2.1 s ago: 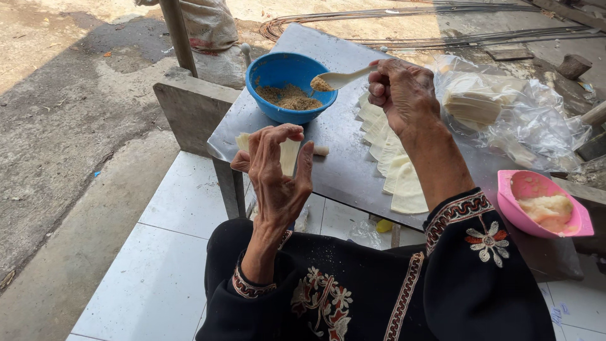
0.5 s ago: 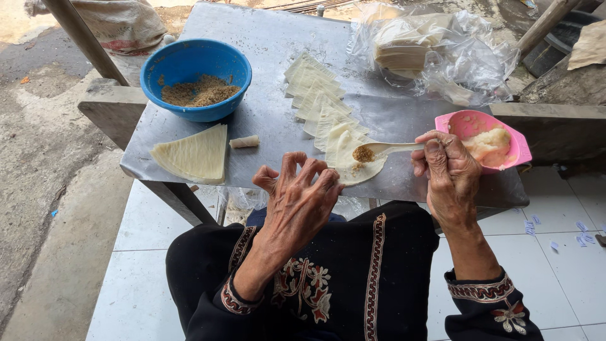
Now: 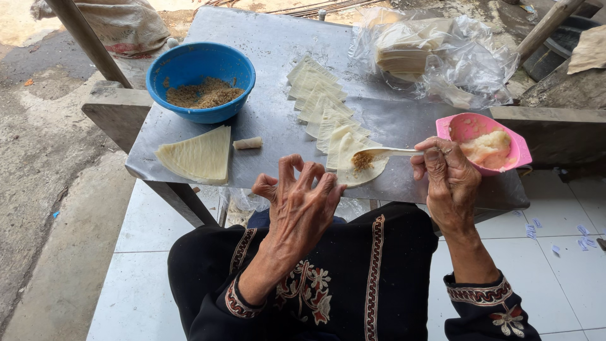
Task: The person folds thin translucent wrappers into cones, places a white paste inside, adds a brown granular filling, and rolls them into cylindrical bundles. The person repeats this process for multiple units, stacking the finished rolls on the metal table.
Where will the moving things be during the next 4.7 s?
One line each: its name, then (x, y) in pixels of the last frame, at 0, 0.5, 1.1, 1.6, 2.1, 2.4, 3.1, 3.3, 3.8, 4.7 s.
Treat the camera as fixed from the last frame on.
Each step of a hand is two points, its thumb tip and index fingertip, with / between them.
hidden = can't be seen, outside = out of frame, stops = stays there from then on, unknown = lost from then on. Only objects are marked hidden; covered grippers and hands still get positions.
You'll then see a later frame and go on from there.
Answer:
white plastic spoon: (384, 153) (391, 140) (234, 96) stops
left hand: (341, 192)/(332, 181) (337, 190)/(340, 181) (350, 187)/(352, 170) (350, 185)/(352, 174) (347, 186)/(349, 176) (347, 183)/(347, 172) (353, 187)/(356, 173) (360, 195)/(360, 173) (357, 182)/(363, 166) (352, 183)/(355, 162)
right hand: (429, 151)/(419, 149) (437, 132)/(426, 131) (253, 85)/(248, 84) (237, 105)/(230, 67) (396, 156)/(394, 144) (387, 163)/(391, 157) (382, 174)/(384, 161) (381, 180)/(381, 165) (372, 191)/(374, 171) (371, 179)/(369, 168)

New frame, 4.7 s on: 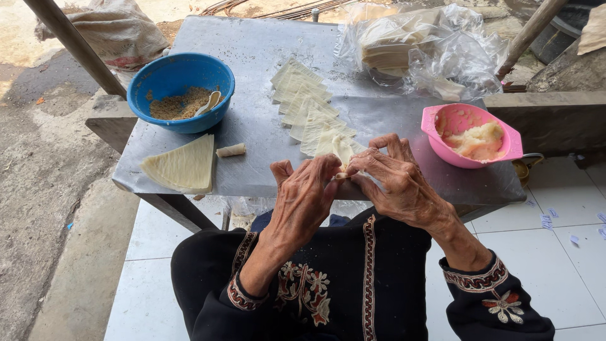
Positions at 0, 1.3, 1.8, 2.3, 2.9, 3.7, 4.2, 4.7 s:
thin translucent pastry wrapper: (341, 161) (336, 160) (335, 156) (335, 160) (332, 152) stops
left hand: (336, 185)/(336, 165) (327, 181)/(339, 164) (328, 184)/(340, 165) (325, 168)/(333, 155) (332, 171)/(330, 161) (325, 169)/(327, 163) (330, 168)/(326, 162) (323, 164)/(326, 149)
right hand: (354, 181)/(350, 170) (344, 167)/(342, 148) (352, 178)/(342, 163) (345, 164)/(340, 157) (345, 173)/(341, 162) (341, 167)/(337, 156) (338, 168)/(336, 155) (340, 158)/(334, 149)

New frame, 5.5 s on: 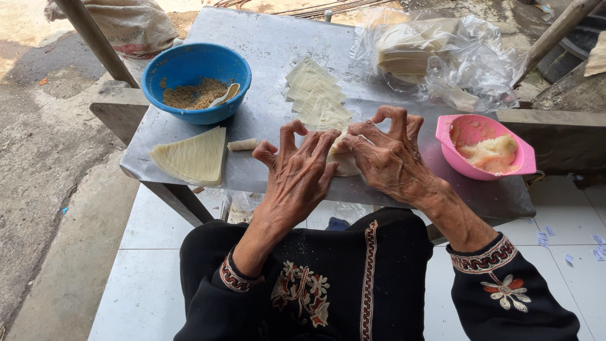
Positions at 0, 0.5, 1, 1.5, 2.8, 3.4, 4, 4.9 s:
white plastic spoon: (226, 95) (226, 95) (226, 95) (226, 95) (226, 95) (205, 99) (252, 75) (378, 150)
thin translucent pastry wrapper: (339, 141) (340, 127) (338, 124) (334, 123) (255, 173) (254, 161) (253, 150) (247, 151)
left hand: (331, 170)/(334, 131) (333, 168)/(336, 124) (333, 169)/(334, 123) (335, 171)/(332, 122) (248, 182)/(240, 156) (244, 161)/(247, 153) (254, 162)/(250, 145) (317, 181)/(311, 170)
right hand: (351, 151)/(343, 143) (362, 157)/(341, 129) (345, 141)/(346, 126) (352, 125)/(344, 120) (237, 123)/(223, 81) (214, 74)/(213, 82) (286, 58)/(281, 62) (413, 150)/(407, 147)

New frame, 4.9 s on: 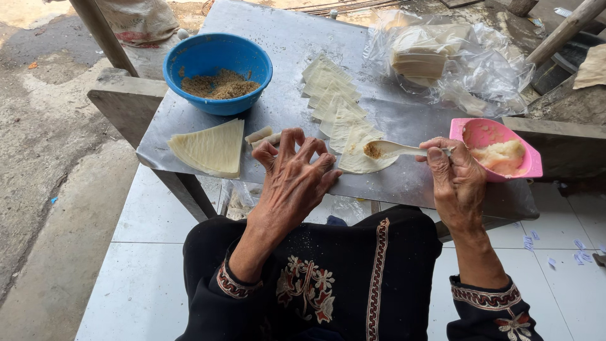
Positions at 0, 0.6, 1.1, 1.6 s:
white plastic spoon: (396, 150) (388, 116) (238, 92) (258, 70)
left hand: (336, 176)/(330, 165) (339, 171)/(334, 164) (337, 169)/(343, 152) (335, 170)/(341, 157)
right hand: (432, 151)/(425, 148) (429, 124)/(417, 116) (251, 77)/(248, 80) (288, 48)/(276, 54)

